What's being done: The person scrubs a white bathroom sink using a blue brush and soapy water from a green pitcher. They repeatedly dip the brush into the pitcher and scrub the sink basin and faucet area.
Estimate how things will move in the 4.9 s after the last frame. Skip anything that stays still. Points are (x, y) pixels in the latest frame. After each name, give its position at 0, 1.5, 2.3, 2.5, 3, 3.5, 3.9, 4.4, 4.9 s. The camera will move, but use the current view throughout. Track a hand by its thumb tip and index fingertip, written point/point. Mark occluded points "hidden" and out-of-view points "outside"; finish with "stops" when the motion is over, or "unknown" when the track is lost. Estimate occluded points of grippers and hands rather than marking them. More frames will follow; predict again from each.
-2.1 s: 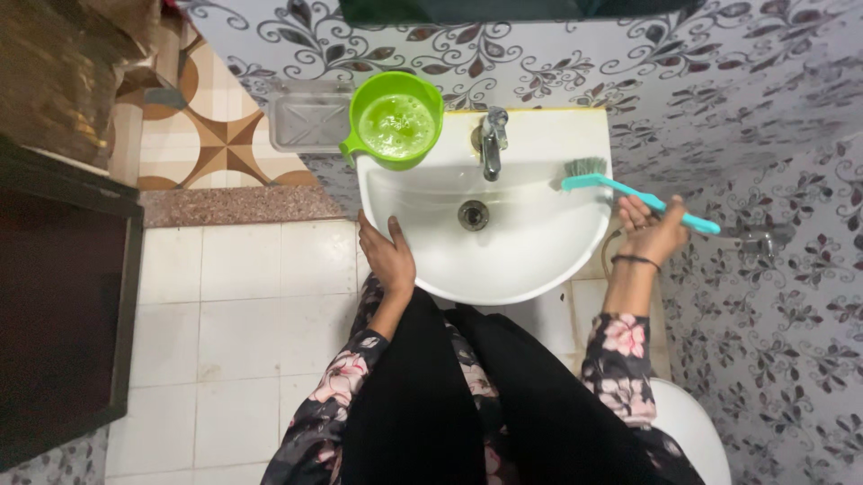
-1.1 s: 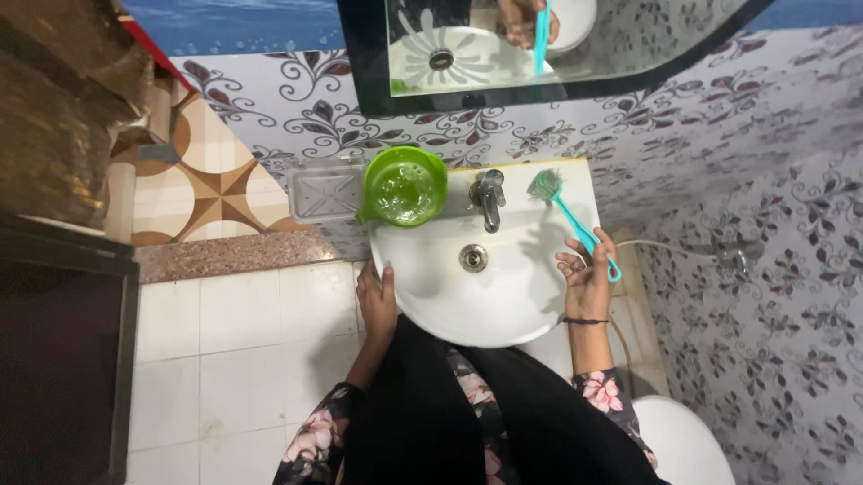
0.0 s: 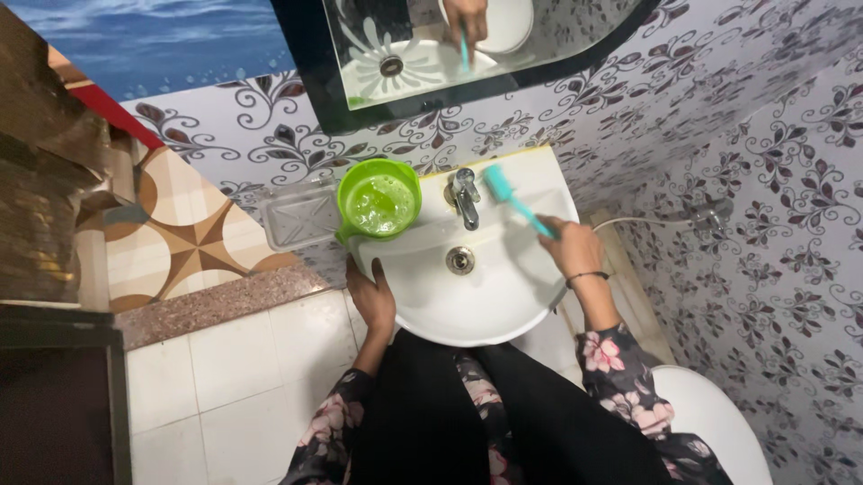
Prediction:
turquoise scrub brush: (523, 210) (516, 195) (539, 184) (527, 185) (560, 197) (560, 200) (556, 209) (544, 192) (521, 197)
right hand: (536, 234)/(538, 211) (534, 207)/(543, 212) (551, 195)/(555, 204) (542, 196)/(552, 206) (559, 219)/(564, 213) (560, 226)/(569, 221) (560, 238)/(567, 223) (548, 215)/(554, 201) (530, 223)/(534, 207)

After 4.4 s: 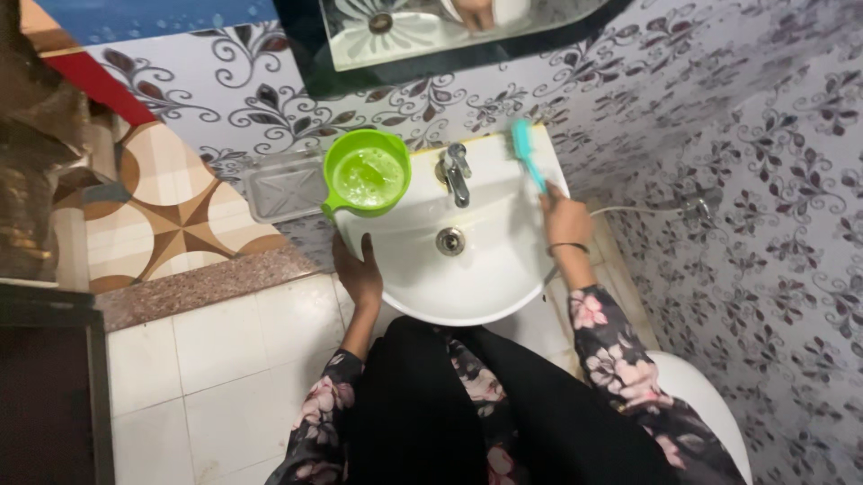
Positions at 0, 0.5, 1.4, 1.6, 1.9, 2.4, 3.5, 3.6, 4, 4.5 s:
turquoise scrub brush: (534, 172) (510, 177) (523, 164) (543, 181) (484, 175) (511, 167) (493, 195) (530, 199) (527, 205) (493, 232)
right hand: (538, 196)/(544, 183) (519, 204)/(524, 187) (540, 186)/(542, 177) (556, 197)/(558, 194) (519, 192)/(516, 182) (530, 187)/(532, 182) (516, 223)/(522, 206) (532, 222)/(539, 206) (526, 231)/(535, 215) (501, 236)/(497, 245)

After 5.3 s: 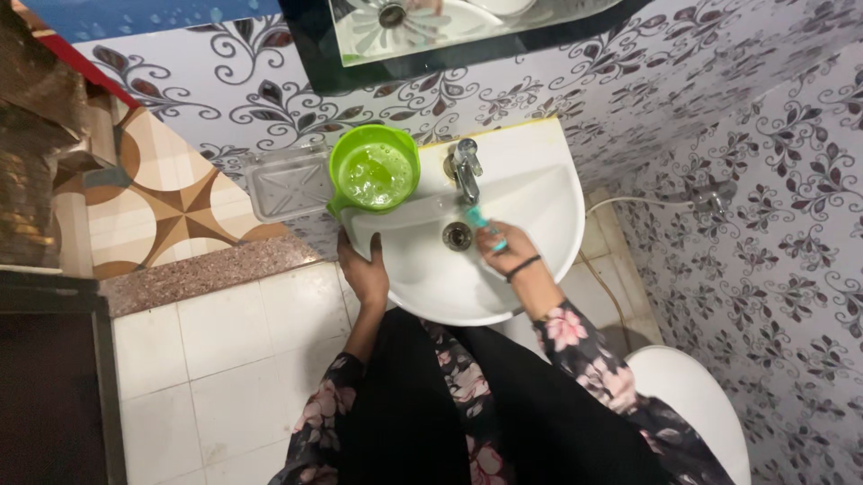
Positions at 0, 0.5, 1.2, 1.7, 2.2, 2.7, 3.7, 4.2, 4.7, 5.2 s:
turquoise scrub brush: (484, 226) (465, 221) (435, 224) (433, 225) (487, 242) (601, 236) (441, 216) (445, 223) (455, 203) (477, 136)
green plastic pitcher: (374, 168) (374, 168) (374, 168) (374, 168) (374, 168) (379, 159) (407, 211) (395, 217) (384, 215) (366, 230)
left hand: (377, 239)/(343, 230) (363, 237)/(341, 227) (354, 237)/(346, 223) (357, 235)/(348, 219) (343, 247)/(332, 239) (359, 173)/(345, 183) (378, 205)/(368, 232) (367, 214)/(359, 243) (353, 217)/(350, 244) (333, 237)/(338, 240)
right hand: (486, 221)/(482, 227) (468, 214)/(467, 217) (449, 215)/(435, 224) (434, 215)/(425, 226) (494, 240)/(492, 247) (603, 261)/(598, 252) (496, 232)/(471, 209) (480, 227)/(460, 211) (520, 203)/(491, 177) (540, 146)/(519, 122)

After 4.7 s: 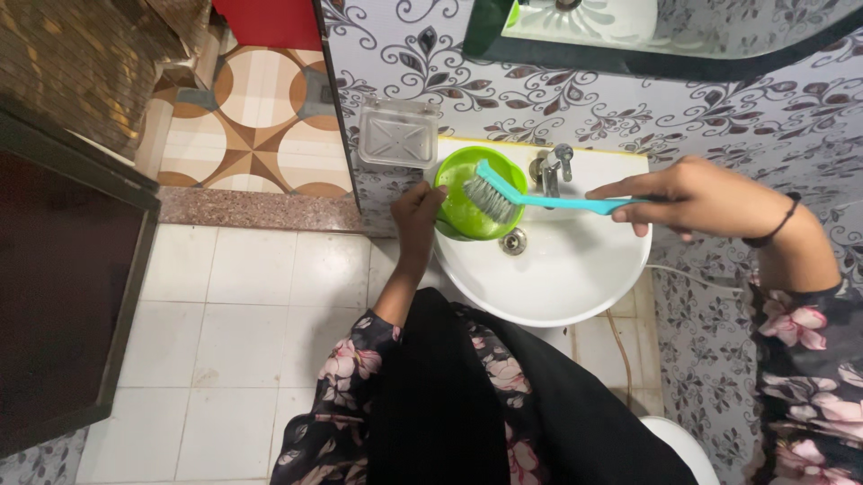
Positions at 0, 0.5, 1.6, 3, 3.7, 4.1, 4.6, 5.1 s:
turquoise scrub brush: (553, 202) (589, 152) (527, 174) (513, 182) (534, 172) (504, 167) (504, 176) (503, 162)
green plastic pitcher: (480, 193) (458, 202) (370, 228) (346, 254) (339, 266) (335, 264) (332, 268) (334, 271)
left hand: (441, 189)/(429, 212) (417, 200)/(420, 205) (321, 242)/(320, 266) (301, 275)/(302, 298) (292, 285)/(288, 313) (288, 283)/(286, 310) (283, 287)/(282, 313) (286, 289)/(282, 316)
right hand: (618, 219)/(594, 190) (647, 178)/(632, 153) (537, 197)/(529, 177) (524, 222)/(523, 200) (557, 205)/(546, 187) (543, 198)/(533, 181) (538, 196)/(524, 175) (522, 188)/(516, 169)

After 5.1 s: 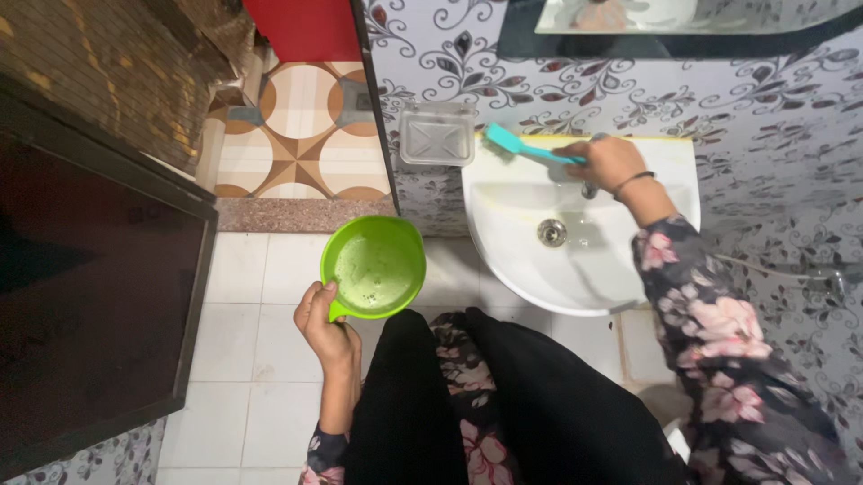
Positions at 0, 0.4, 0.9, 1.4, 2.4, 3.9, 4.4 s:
turquoise scrub brush: (535, 152) (542, 163) (532, 220) (571, 212) (562, 176) (519, 213) (545, 240)
green plastic pitcher: (372, 267) (373, 268) (383, 269) (386, 268) (383, 264) (391, 260) (396, 260)
left hand: (328, 285)/(326, 310) (329, 285)/(325, 312) (338, 282)/(333, 305) (340, 280)/(334, 303) (336, 277)/(335, 293) (345, 272)/(342, 294) (350, 269)/(349, 288)
right hand: (556, 177)/(549, 158) (563, 192)/(556, 174) (554, 258)/(557, 238) (568, 251)/(576, 231) (555, 204)/(557, 188) (541, 264)/(546, 242) (563, 274)/(555, 249)

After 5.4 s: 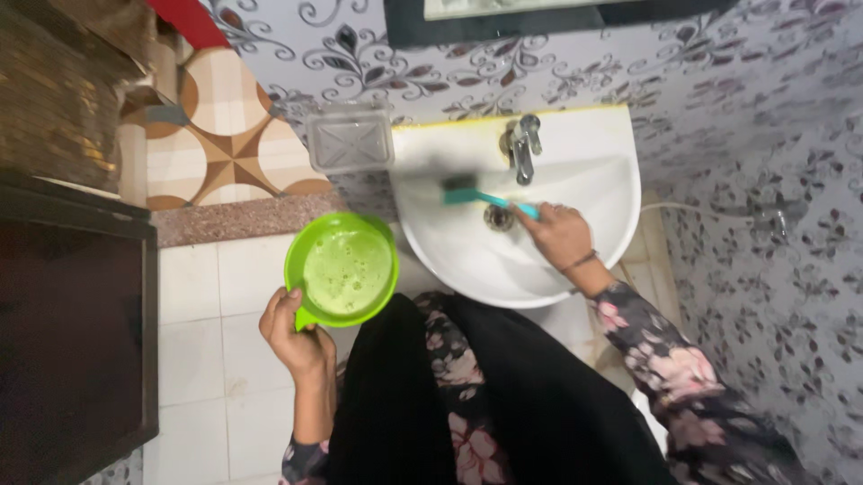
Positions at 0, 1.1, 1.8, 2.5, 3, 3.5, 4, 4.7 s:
turquoise scrub brush: (492, 199) (561, 162) (556, 194) (588, 186) (596, 139) (558, 127) (578, 141) (552, 194)
green plastic pitcher: (341, 269) (378, 258) (396, 258) (394, 252) (388, 258) (377, 256) (373, 254) (363, 259)
left hand: (293, 292)/(293, 314) (330, 276)/(329, 295) (348, 269)/(347, 289) (346, 265)/(344, 284) (339, 274)/(337, 294) (330, 273)/(329, 287) (325, 272)/(327, 285) (318, 277)/(318, 291)
right hand: (536, 221)/(513, 205) (591, 189)/(599, 169) (568, 211)/(564, 200) (600, 218)/(609, 199) (604, 163)/(602, 144) (614, 146)/(597, 133) (612, 173)/(610, 150) (580, 228)/(590, 209)

